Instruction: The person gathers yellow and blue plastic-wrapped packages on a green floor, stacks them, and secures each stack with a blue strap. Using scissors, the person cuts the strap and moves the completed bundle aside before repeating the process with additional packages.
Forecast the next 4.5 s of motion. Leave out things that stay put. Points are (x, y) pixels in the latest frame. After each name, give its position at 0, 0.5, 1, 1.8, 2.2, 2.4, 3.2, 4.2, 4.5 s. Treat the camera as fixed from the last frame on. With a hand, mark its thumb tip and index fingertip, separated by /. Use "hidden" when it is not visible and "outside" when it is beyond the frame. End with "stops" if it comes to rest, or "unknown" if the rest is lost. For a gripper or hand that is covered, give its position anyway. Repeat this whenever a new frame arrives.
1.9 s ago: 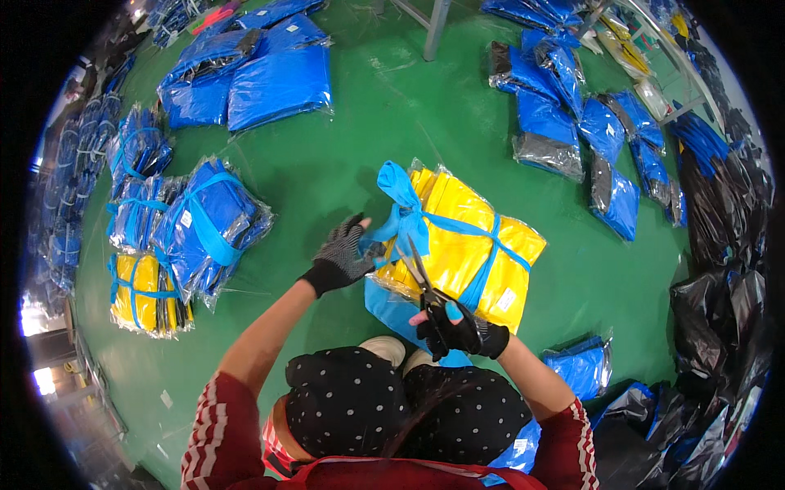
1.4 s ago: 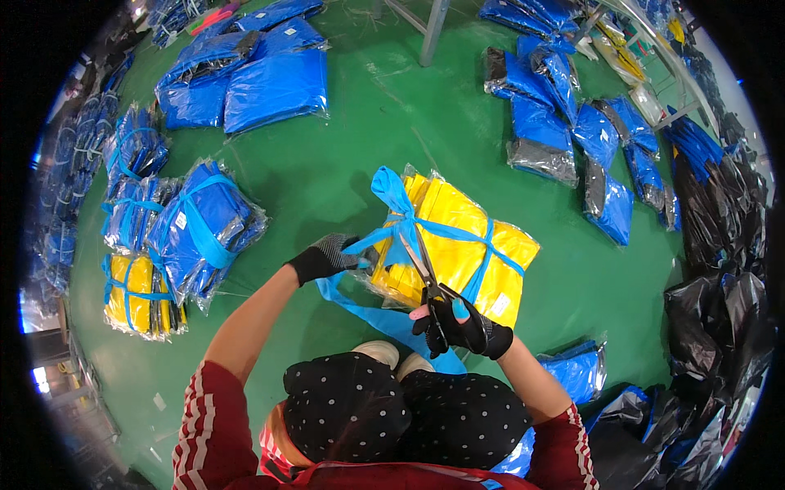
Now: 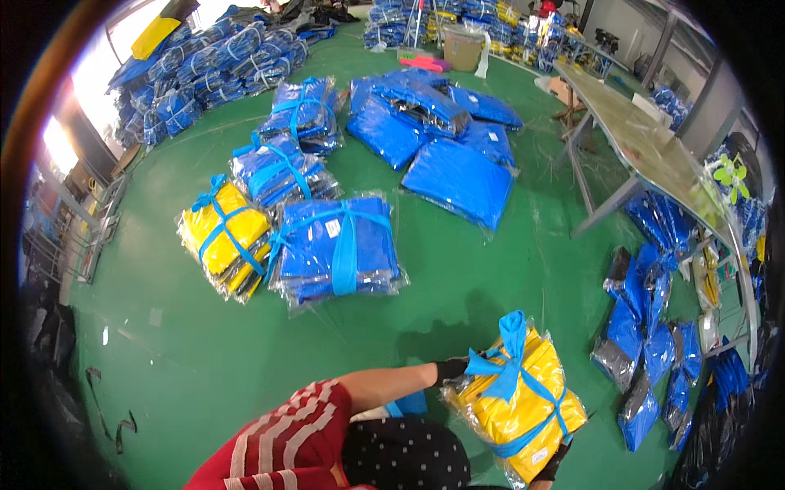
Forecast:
yellow package bundle tied with blue strap: (518, 402) (263, 183) (250, 165) (250, 165) (250, 165) (250, 165) (250, 165) hidden hidden
black scissors: (520, 424) (509, 392) (495, 357) outside outside outside (568, 468) outside outside
blue strap with its roll: (405, 404) (405, 404) (405, 404) outside outside (542, 477) (532, 459) (492, 438) (538, 452)
blue plastic-wrapped package: outside outside outside outside outside (622, 464) stops
blue plastic-wrapped package: outside outside outside outside outside outside (583, 458) (613, 407) (613, 407)
left hand: (505, 361)/(514, 350) (197, 177)/(211, 172) (203, 189)/(192, 160) (502, 421)/(501, 422) (556, 418)/(558, 411) (614, 335)/(616, 320) (559, 387)/(558, 382) unknown
right hand: (567, 432)/(555, 411) (346, 199)/(348, 193) (486, 359)/(473, 360) outside outside outside (556, 471)/(551, 463) outside outside

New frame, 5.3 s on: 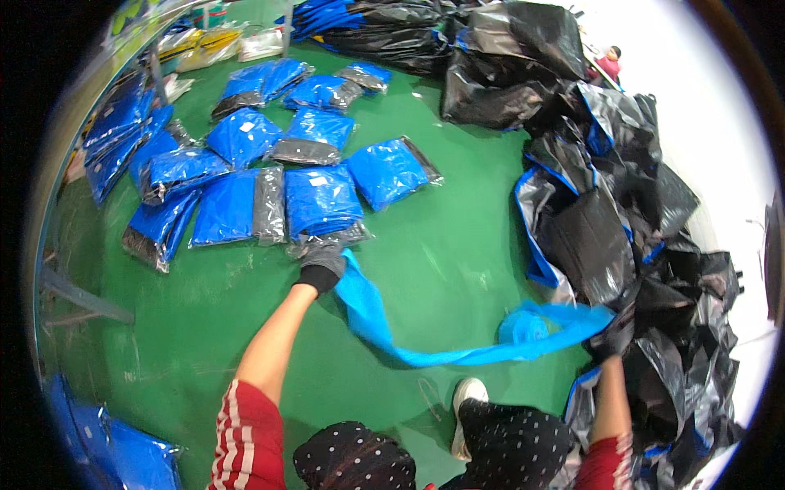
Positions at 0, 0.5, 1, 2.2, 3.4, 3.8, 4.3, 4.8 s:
black scissors: (623, 312) (591, 233) (535, 144) (650, 110) (472, 200) (442, 162) (435, 153) (435, 153)
blue strap with its roll: (454, 356) (491, 126) (405, 62) (373, 252) (363, 288) (362, 294) (362, 294) (362, 247)
blue plastic-wrapped package: (324, 206) (324, 206) (324, 206) (324, 206) (324, 206) (324, 206) (303, 178) (301, 152)
blue plastic-wrapped package: (239, 206) (239, 206) (239, 206) (239, 206) (239, 206) (248, 198) (217, 256) (326, 305)
left hand: (340, 263)/(338, 254) (257, 209)/(269, 194) (128, 319)/(129, 312) (145, 265)/(143, 258) (178, 383)/(160, 351) (253, 243)/(248, 244) (207, 306)/(202, 304) (315, 343)/(299, 340)

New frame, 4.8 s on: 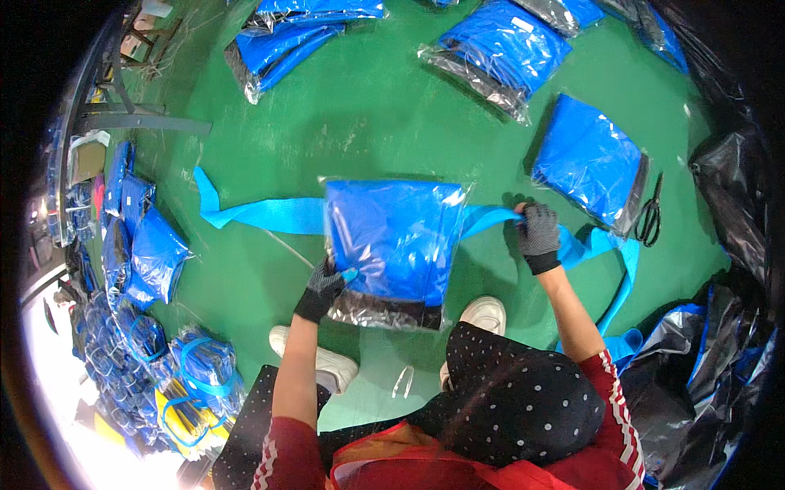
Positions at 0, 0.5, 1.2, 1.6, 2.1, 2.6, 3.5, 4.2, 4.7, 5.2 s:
blue strap with its roll: (488, 218) (544, 222) (544, 222) (544, 222) (544, 222) (544, 222) (544, 222) (511, 205) stops
blue plastic-wrapped package: (392, 249) (417, 224) (417, 224) (417, 224) (417, 224) (417, 224) (417, 224) (417, 224) (402, 226) (432, 215)
left hand: (352, 272)/(347, 251) (448, 253)/(449, 236) (456, 254)/(456, 235) (458, 266)/(461, 248) (446, 260)/(454, 246) (459, 264)/(457, 250) (462, 277)/(460, 238) (295, 200)/(288, 195) (355, 234)/(337, 222) (333, 207)/(330, 198)
right hand: (510, 236)/(508, 214) (472, 262)/(480, 216) (453, 280)/(468, 220) (459, 285)/(466, 237) (463, 278)/(462, 236) (449, 283)/(457, 231) (481, 251)/(493, 212) (605, 190)/(595, 179) (527, 224)/(537, 214) (482, 249)/(507, 216)

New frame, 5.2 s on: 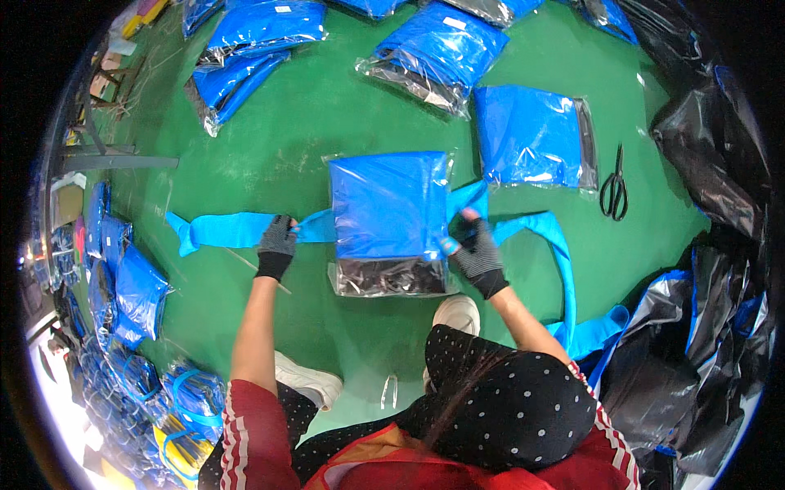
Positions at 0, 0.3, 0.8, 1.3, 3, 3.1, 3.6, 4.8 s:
blue strap with its roll: (466, 198) (460, 226) (463, 200) (497, 201) stops
blue plastic-wrapped package: (535, 137) (535, 137) (535, 137) (537, 130) (363, 240) (360, 237) (375, 211) (375, 211)
blue plastic-wrapped package: (390, 223) (390, 223) (352, 227) (378, 222) (366, 194) stops
blue plastic-wrapped package: (493, 10) (493, 10) (493, 10) (493, 10) (493, 10) (493, 10) (493, 10) (462, 11)
left hand: (297, 227)/(293, 220) (267, 229)/(265, 223) (267, 232)/(263, 225) (413, 258)/(399, 218) (339, 282)/(326, 272) (348, 290)/(336, 277) (341, 113)/(334, 85) (386, 47)/(381, 31)
right hand: (443, 249)/(466, 213) (552, 244)/(551, 237) (392, 264)/(417, 243) (560, 166)/(562, 158) (401, 254)/(418, 219) (404, 257)/(417, 224) (503, 96)/(525, 82) (487, 49)/(519, 50)

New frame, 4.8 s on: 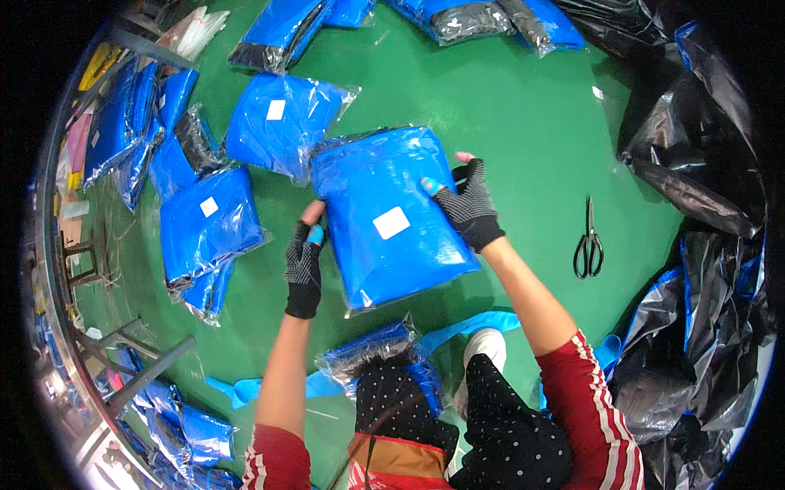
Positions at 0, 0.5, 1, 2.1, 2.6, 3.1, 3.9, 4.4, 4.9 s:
blue plastic-wrapped package: (390, 220) (387, 234) (345, 370) (368, 377) (367, 357) (373, 360) stops
blue plastic-wrapped package: (385, 202) (381, 215) (333, 364) (361, 370) (362, 352) (370, 351) stops
blue plastic-wrapped package: (285, 124) (285, 124) (285, 124) (285, 124) (285, 124) (298, 117) (364, 246) (361, 244) (373, 423)
blue plastic-wrapped package: (211, 225) (211, 225) (211, 225) (211, 225) (211, 225) (205, 226) (359, 235) (352, 232) (373, 440)
left hand: (327, 234)/(314, 206) (324, 220)/(343, 215) (288, 379)/(292, 354) (349, 404)/(330, 399) (341, 368)/(334, 359) (224, 250)/(223, 247) (325, 267)/(310, 257) (301, 250)/(319, 241) (317, 467)/(335, 451)
right hand: (427, 190)/(461, 156) (422, 198)/(404, 206) (383, 366)/(369, 320) (376, 377)/(367, 333) (381, 355)/(374, 331) (337, 126)/(345, 129) (370, 181)/(413, 123) (382, 221)/(387, 199) (420, 440)/(417, 383)

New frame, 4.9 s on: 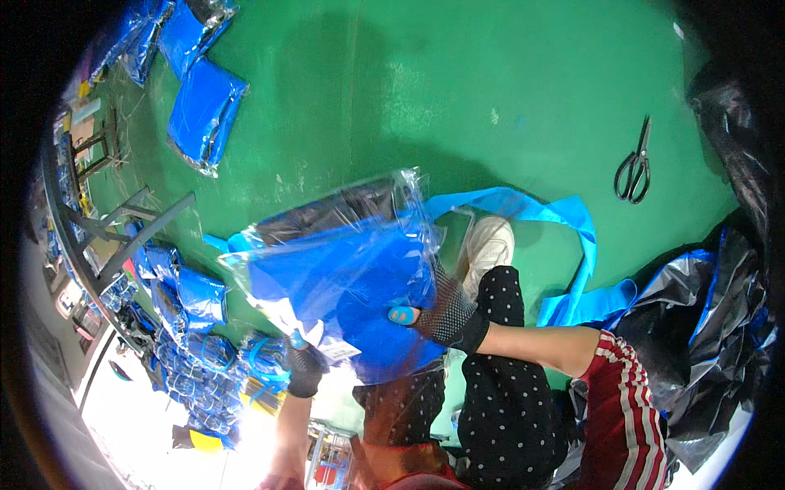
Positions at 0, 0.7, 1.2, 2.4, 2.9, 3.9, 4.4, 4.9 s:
blue plastic-wrapped package: (343, 284) (367, 259) (352, 225) hidden hidden hidden hidden hidden
blue plastic-wrapped package: (343, 306) (368, 281) (375, 238) stops
blue plastic-wrapped package: hidden hidden hidden outside (249, 68) stops
blue plastic-wrapped package: hidden hidden hidden hidden hidden hidden outside (411, 7)
blue plastic-wrapped package: hidden hidden hidden hidden outside outside (603, 29) outside
left hand: (286, 332)/(309, 316) (347, 305)/(345, 301) (312, 287)/(304, 276) unknown
right hand: (389, 315)/(407, 247) (407, 286)/(414, 263) (410, 257)/(439, 197) unknown

